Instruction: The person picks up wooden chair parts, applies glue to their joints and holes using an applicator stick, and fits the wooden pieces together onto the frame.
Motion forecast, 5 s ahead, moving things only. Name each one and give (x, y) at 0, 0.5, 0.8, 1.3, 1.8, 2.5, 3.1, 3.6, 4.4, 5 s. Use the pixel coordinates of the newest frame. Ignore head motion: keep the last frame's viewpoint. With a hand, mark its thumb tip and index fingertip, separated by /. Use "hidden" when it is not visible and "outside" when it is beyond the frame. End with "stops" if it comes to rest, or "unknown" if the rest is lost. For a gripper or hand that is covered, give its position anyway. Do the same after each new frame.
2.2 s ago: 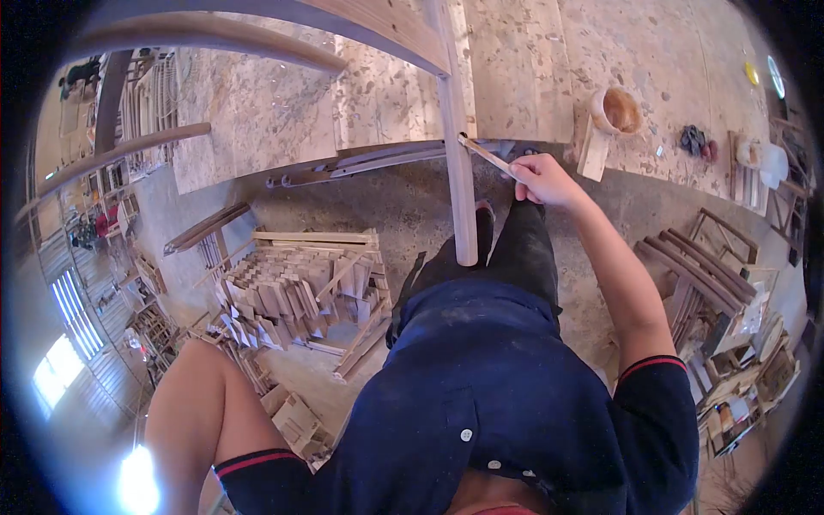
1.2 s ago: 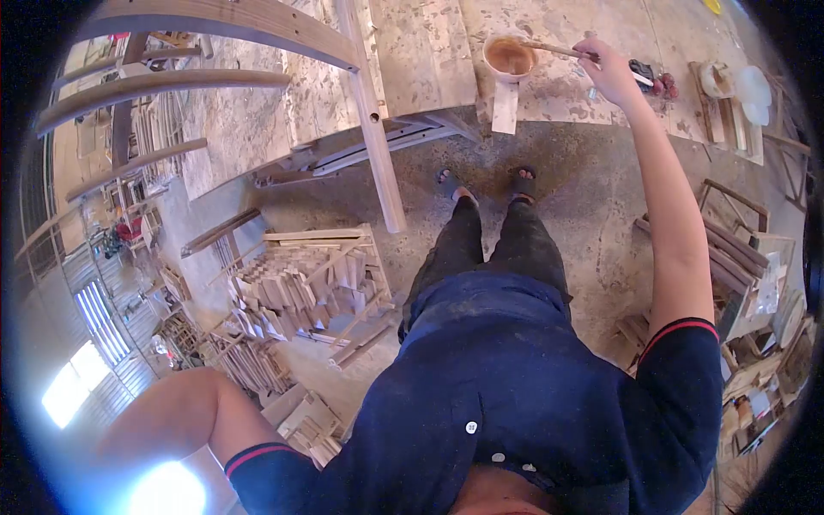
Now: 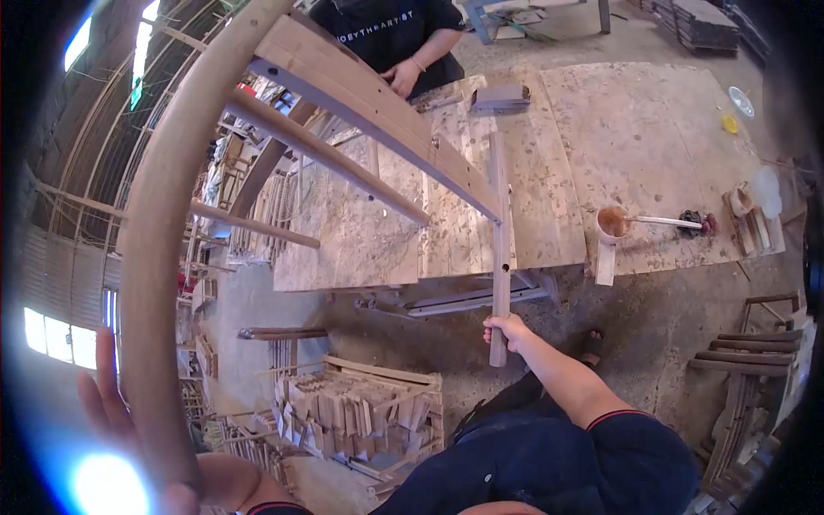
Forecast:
thin wooden glue applicator stick: (659, 220) (659, 220) (659, 220) (659, 220) (659, 220) (659, 220) (659, 220) (658, 219) (648, 175) (656, 214)
H-shaped wooden chair frame with two legs and a notched crossbar: (373, 106) outside outside (730, 161) (654, 160) (576, 104) (590, 154) (590, 166) (584, 187) (582, 175)
left hand: (170, 483)/(71, 357) (169, 498)/(118, 405) (297, 352)/(286, 331) (535, 317)/(528, 316) (548, 323)/(542, 329) (566, 303)/(463, 202) (65, 245)/(83, 112) (74, 279)/(71, 182) (85, 290)/(67, 245) (98, 278)/(85, 214)
right hand: (486, 323)/(489, 320) (542, 257)/(547, 251) (712, 305)/(717, 299) unknown

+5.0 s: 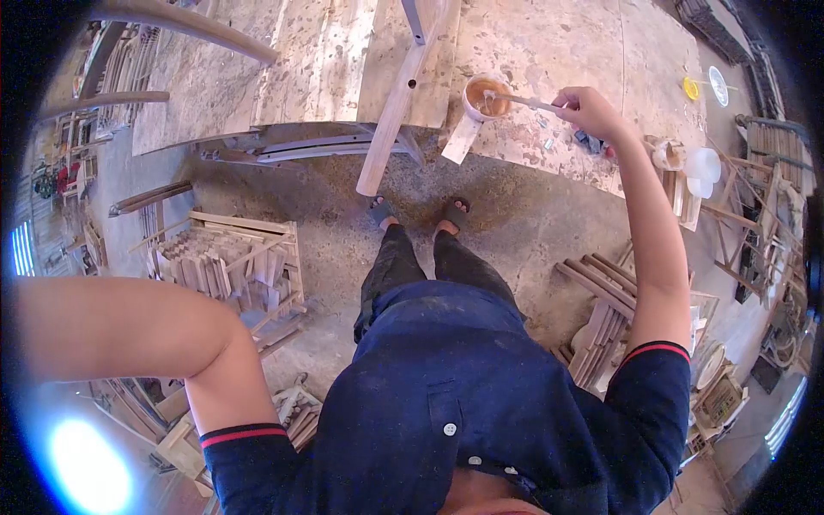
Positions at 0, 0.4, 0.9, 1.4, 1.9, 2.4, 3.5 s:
thin wooden glue applicator stick: (551, 108) (566, 110) (551, 127) (540, 131) (524, 155) (511, 165) (473, 74)
H-shaped wooden chair frame with two legs and a notched crossbar: (411, 10) outside outside outside outside outside (369, 20)
right hand: (561, 112)/(559, 109) (550, 101)/(546, 99) (532, 111)/(533, 108) (528, 127)/(530, 121) (523, 157)/(522, 155) (510, 149)/(505, 145) (454, 68)/(452, 66)

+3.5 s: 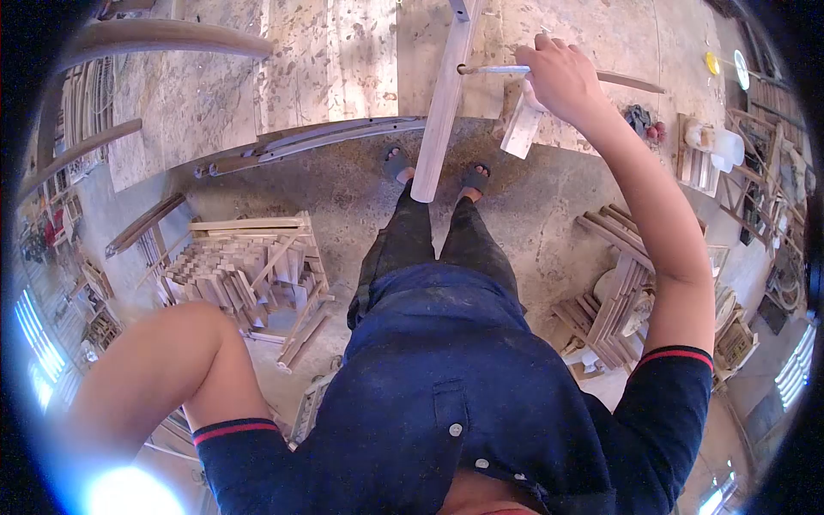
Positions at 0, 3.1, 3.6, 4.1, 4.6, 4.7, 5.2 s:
thin wooden glue applicator stick: (554, 72) hidden (608, 112) (608, 122) stops

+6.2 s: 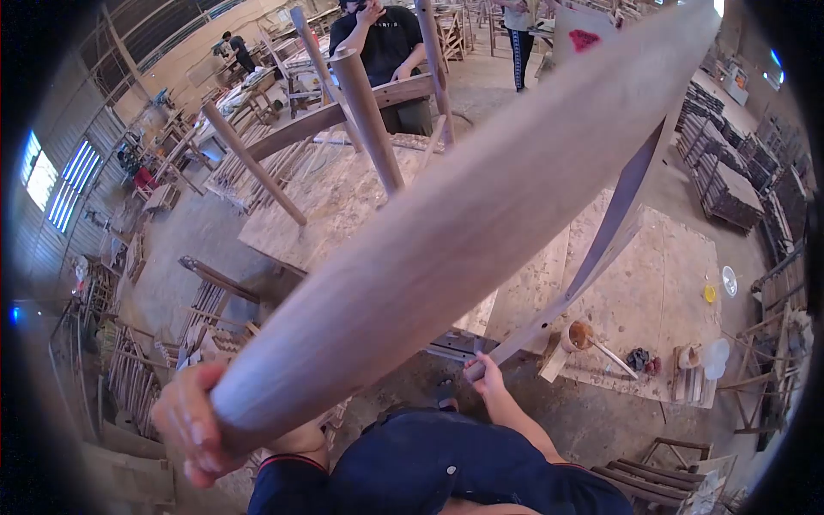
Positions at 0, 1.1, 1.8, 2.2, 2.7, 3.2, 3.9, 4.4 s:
H-shaped wooden chair frame with two legs and a notched crossbar: (615, 216) (423, 333) (423, 271) (423, 271) (420, 269) (422, 272) (430, 239) (399, 202)
left hand: (194, 482)/(195, 460) (274, 456)/(299, 469) (279, 317)/(283, 342) (290, 304)/(287, 318) (402, 368)/(394, 359) (369, 420)/(369, 426) (360, 431)/(360, 436) (348, 371)/(349, 375)
right hand: (480, 354)/(479, 357) (548, 429)/(554, 431) (496, 394)/(502, 400) (481, 387)/(488, 394) (489, 381)/(487, 392) (473, 407)/(479, 414) (436, 386)/(447, 384) (420, 332)/(433, 329)

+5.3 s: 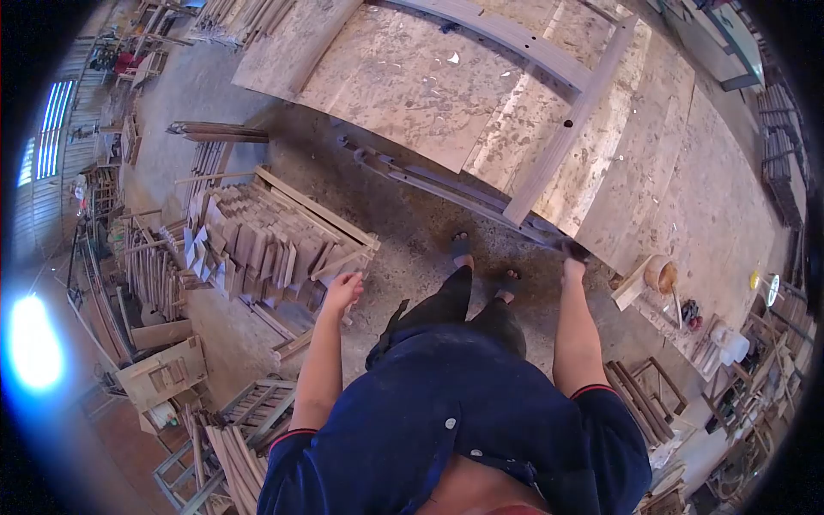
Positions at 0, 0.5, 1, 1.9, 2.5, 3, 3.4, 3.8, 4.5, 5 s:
H-shaped wooden chair frame with two legs and a curved notched crossbar: (451, 194) (421, 213) (452, 264) (609, 424) (607, 339) (646, 290) (702, 212) (686, 175) (704, 190) (695, 163)
left hand: (361, 274)/(361, 278) (403, 276)/(396, 275) (485, 301)/(493, 277) (595, 506)/(606, 501) outside/(639, 478) (401, 231)/(564, 210) (649, 190)/(678, 179) (703, 172)/(705, 165) unknown
right hand: (562, 247)/(574, 250) (475, 283)/(488, 268) (443, 351)/(469, 326) (547, 453)/(542, 441) (630, 491)/(634, 463) (723, 498)/(740, 460) unknown

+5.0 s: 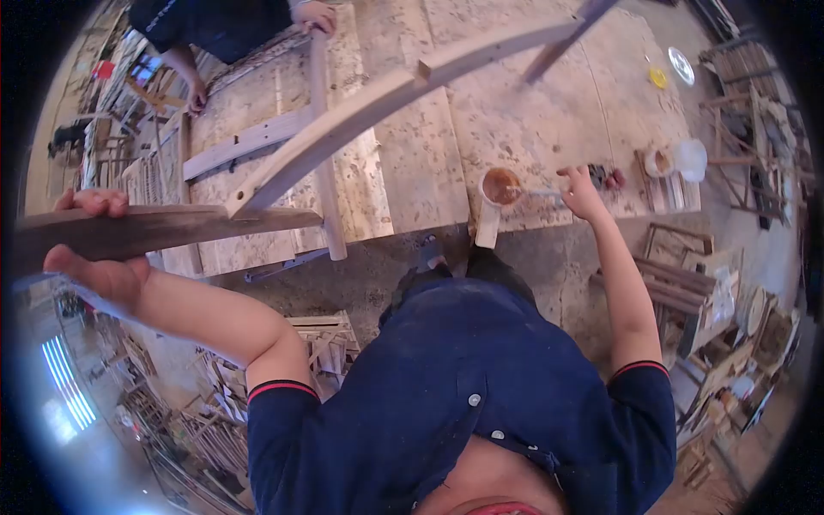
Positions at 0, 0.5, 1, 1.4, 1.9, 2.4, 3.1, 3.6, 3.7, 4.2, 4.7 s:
thin wooden glue applicator stick: (554, 193) (550, 189) (561, 209) (557, 209) (555, 213) (559, 171) (554, 190) (549, 196) (531, 200) (507, 180) (503, 199)
H-shaped wooden chair frame with two legs and a curved notched crossbar: (415, 81) (420, 84) (420, 86) (416, 100) (420, 112) (424, 109) (412, 105) (429, 100) (443, 98) (454, 111) (440, 139)
left hand: (54, 280)/(76, 189) (56, 279)/(74, 193) (60, 301)/(75, 204) (72, 332)/(77, 226) (84, 352)/(79, 237) (90, 369)/(80, 246) (101, 381)/(82, 255) (119, 400)/(82, 280) (133, 419)/(84, 301) (184, 471)/(119, 357) (203, 460)/(172, 394)
right hand: (567, 188)/(562, 173) (551, 196)/(554, 188) (548, 206)/(548, 203) (540, 204)/(543, 203) (541, 210)/(541, 207) (544, 171)/(545, 168) (552, 201)/(551, 196) (552, 204)/(544, 196) (535, 206)/(528, 197) (520, 189)/(517, 179) (520, 194)/(511, 195)

